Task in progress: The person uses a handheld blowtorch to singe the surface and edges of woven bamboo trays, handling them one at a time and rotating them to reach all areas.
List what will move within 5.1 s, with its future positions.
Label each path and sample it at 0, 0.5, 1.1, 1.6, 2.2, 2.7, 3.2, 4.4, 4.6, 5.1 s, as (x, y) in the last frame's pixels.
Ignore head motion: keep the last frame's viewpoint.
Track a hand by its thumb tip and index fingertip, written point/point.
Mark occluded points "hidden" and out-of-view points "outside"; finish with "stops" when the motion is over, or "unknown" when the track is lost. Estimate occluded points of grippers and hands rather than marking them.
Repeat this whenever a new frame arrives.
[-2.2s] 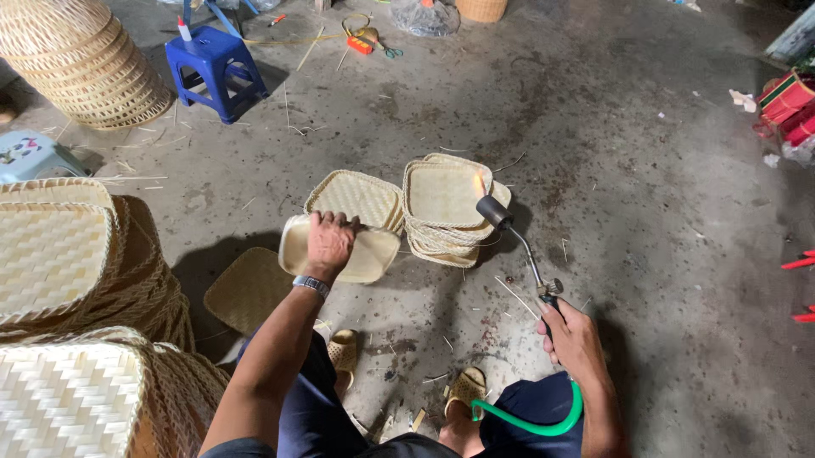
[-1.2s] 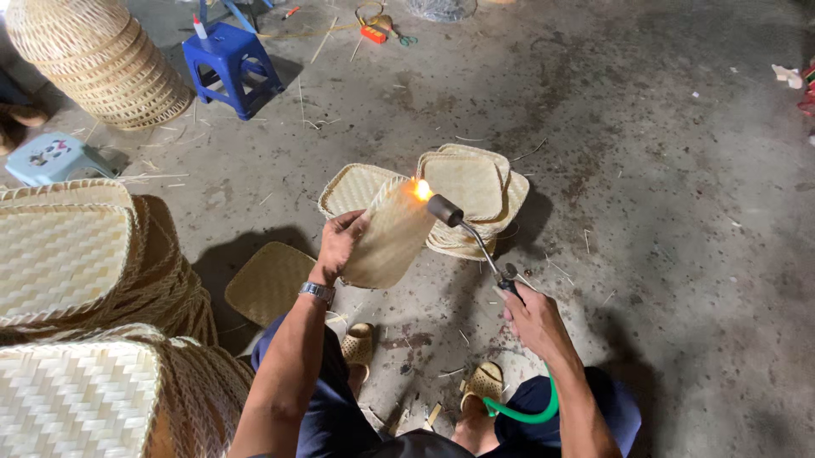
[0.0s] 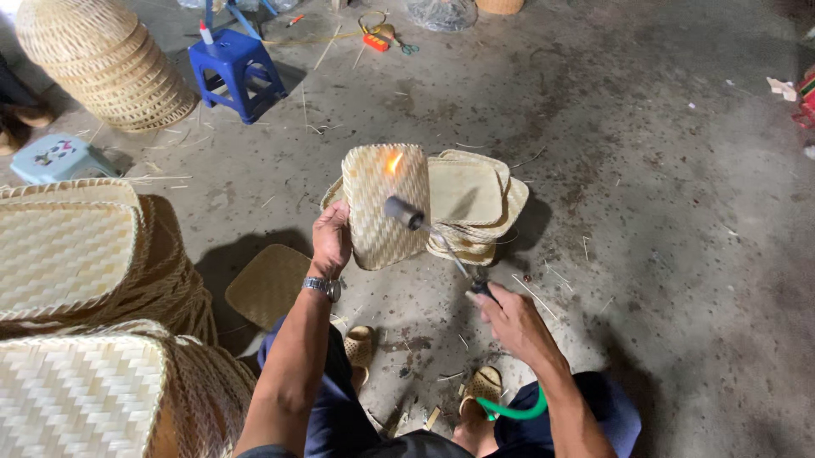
blowtorch with green hose: (453, 254) (443, 271) (495, 264) (518, 261) (533, 230) (443, 237) (491, 249) (521, 184) (521, 186) (516, 192)
woven bamboo tray: (386, 205) (344, 178) (352, 177) (364, 197) (388, 223) (387, 208) (320, 222) (270, 298) stops
woven bamboo tray: (334, 197) (334, 197) (334, 197) (334, 197) (334, 197) (334, 197) (334, 197) (334, 197) (334, 197) (357, 196)
left hand: (344, 206)/(352, 200) (298, 200)/(305, 191) (286, 198)/(296, 180) (295, 195)/(310, 188) (323, 203)/(332, 200) (348, 206)/(353, 199) (311, 210)/(312, 206) (344, 270)/(334, 271) (356, 231)/(348, 238) (340, 215)/(338, 220)
right hand: (477, 297)/(473, 300) (477, 315)/(476, 319) (527, 310)/(524, 323) (552, 307)/(554, 328) (564, 273)/(567, 294) (478, 270)/(482, 285) (523, 292)/(522, 305) (528, 219)/(522, 231) (529, 221)/(523, 235) (525, 229)/(522, 245)

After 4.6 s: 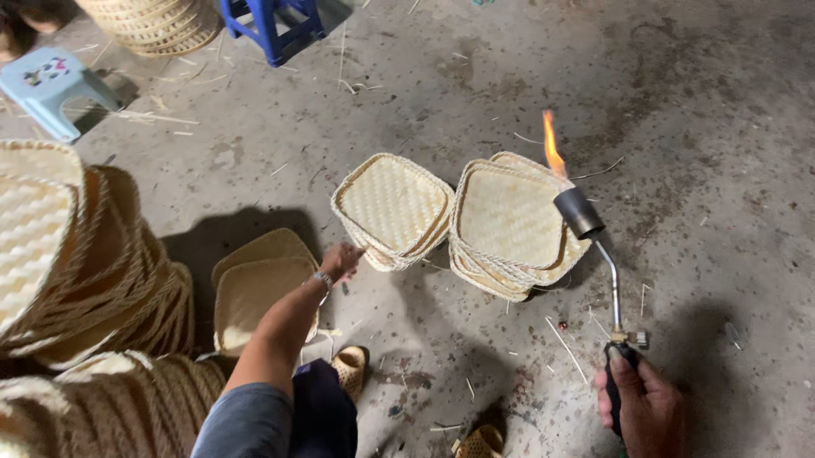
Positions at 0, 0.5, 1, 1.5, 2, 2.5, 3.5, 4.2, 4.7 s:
blowtorch with green hose: (615, 293) (601, 290) (497, 310) (516, 375) (586, 400) (609, 397) (616, 365) (507, 370) (503, 383)
woven bamboo tray: (391, 204) (381, 204) (358, 158) (340, 205) (381, 247) (405, 270) (424, 311) (418, 324) (413, 331)
left hand: (368, 254)/(358, 258) (353, 228)/(350, 232) (334, 200)/(321, 200) (319, 248)/(301, 247) (337, 267)/(325, 262) (347, 269)/(331, 260) (359, 280)/(348, 264) (363, 281)/(354, 273) (363, 282)/(354, 273)
right hand: (617, 356)/(600, 368) (604, 356)/(592, 374) (519, 374)/(517, 369) outside/(537, 441) outside outside (621, 451)/(620, 445) outside/(548, 447) outside/(538, 448)

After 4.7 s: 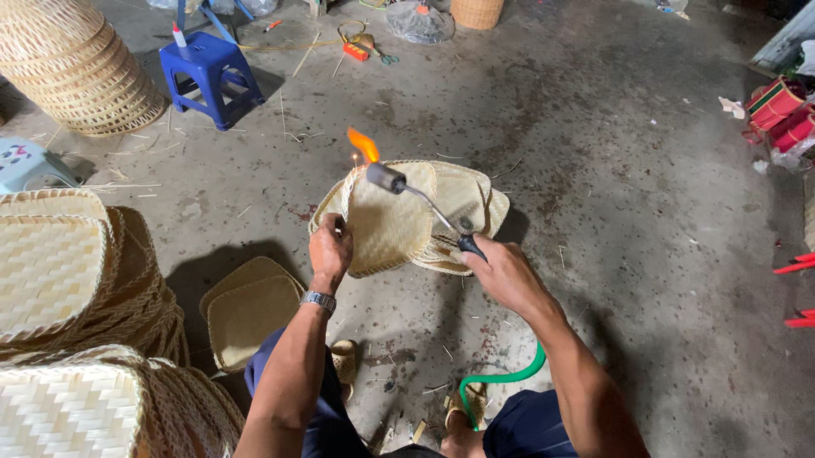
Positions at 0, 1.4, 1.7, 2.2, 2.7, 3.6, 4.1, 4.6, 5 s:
blowtorch with green hose: (441, 215) (456, 265) (458, 242) (544, 198) (560, 198) (461, 251) (428, 292) (438, 295) (466, 262)
woven bamboo tray: (388, 219) (377, 179) (383, 189) (435, 234) (456, 274) (384, 229) (352, 190) (327, 184) (335, 189)
left hand: (348, 226)/(340, 222) (346, 219)/(337, 218) (347, 236)/(338, 234) (399, 287)/(392, 281) (389, 276)/(381, 236) (333, 242)/(337, 231) (293, 229)/(296, 218) (272, 228)/(274, 216) (277, 229)/(281, 217)
right hand: (462, 252)/(468, 249) (480, 309)/(481, 316) (484, 293)/(483, 296) (504, 257)/(512, 267) (529, 261)/(536, 266) (475, 306)/(476, 311) (456, 333)/(463, 328) (465, 332)/(467, 329) (484, 307)/(490, 305)

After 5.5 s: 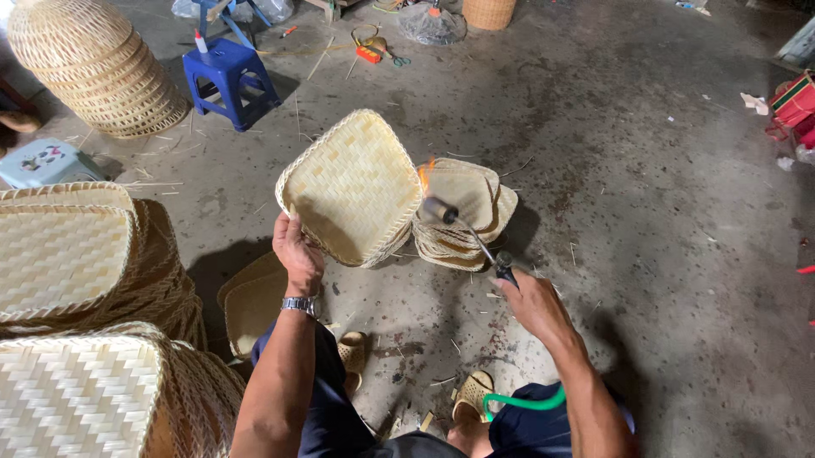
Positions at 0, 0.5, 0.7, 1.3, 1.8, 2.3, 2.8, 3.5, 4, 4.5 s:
blowtorch with green hose: (479, 240) (485, 233) (486, 231) (421, 241) (473, 242) (482, 201) (476, 218) (482, 257) (462, 267) (450, 252)
woven bamboo tray: (349, 188) (362, 203) (366, 210) (375, 208) (360, 203) (402, 259) (421, 287) (391, 235) (369, 232) (365, 224)
left hand: (294, 215)/(297, 205) (308, 217)/(311, 209) (312, 217)/(316, 210) (317, 217)/(321, 210) (305, 218)/(308, 209) (358, 233)/(363, 229) (384, 243)/(379, 229) (383, 254)/(380, 241) (347, 223)/(349, 228) (341, 217)/(335, 235)
right hand: (500, 281)/(507, 284) (505, 277)/(507, 285) (504, 270)/(508, 280) (450, 277)/(456, 276) (488, 278)/(494, 282) (481, 262)/(501, 259) (470, 279)/(484, 280) (470, 304)/(480, 309) (482, 309)/(475, 317) (475, 299)/(468, 306)

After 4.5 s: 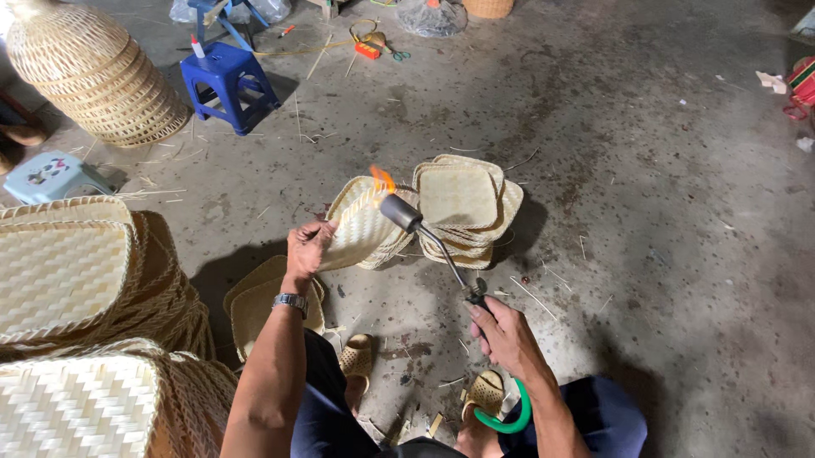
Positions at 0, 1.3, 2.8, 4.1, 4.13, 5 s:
blowtorch with green hose: (447, 258) (529, 251) (433, 273) (518, 253) (518, 251) (468, 290)
woven bamboo tray: (360, 229) (366, 225) (341, 185) (358, 203) (360, 205) (385, 220)
left hand: (335, 223)/(330, 241) (300, 220)/(305, 228) (289, 213)/(307, 198) (284, 207)/(303, 202) (286, 207)/(304, 203) (322, 215)/(332, 220)
right hand: (474, 308)/(467, 315) (569, 293)/(567, 311) (471, 310)/(476, 318) (544, 291)/(553, 314) (543, 288)/(553, 312) (497, 323)/(510, 339)

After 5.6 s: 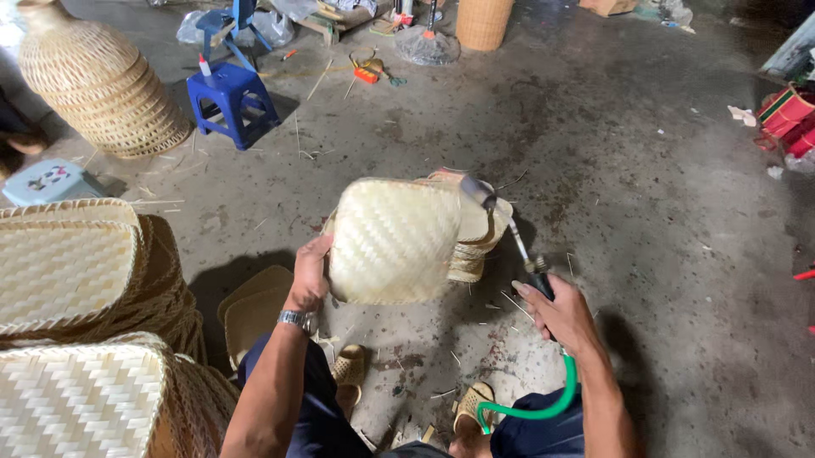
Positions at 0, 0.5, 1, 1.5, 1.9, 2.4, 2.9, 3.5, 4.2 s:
blowtorch with green hose: (518, 242) (517, 225) (521, 228) (519, 238) (439, 303) (465, 296) (491, 257) (442, 251) (479, 244)
woven bamboo tray: (395, 240) (419, 250) (470, 267) (427, 283) (363, 226) (344, 201) (363, 216) (376, 236) (381, 238)
left hand: (332, 235)/(342, 238) (349, 271)/(374, 260) (379, 259)/(360, 227) (376, 265)/(381, 271) (326, 248)/(330, 246) (283, 234)/(295, 222) (289, 234)/(301, 229) (314, 237)/(325, 237) (316, 240)/(326, 237)
right hand: (524, 288)/(524, 298) (515, 278)/(508, 272) (522, 286)/(530, 279) (516, 284)/(531, 298) (467, 333)/(476, 335) (493, 332)/(498, 349) (515, 298)/(518, 317) (473, 288)/(479, 304) (500, 283)/(509, 301)

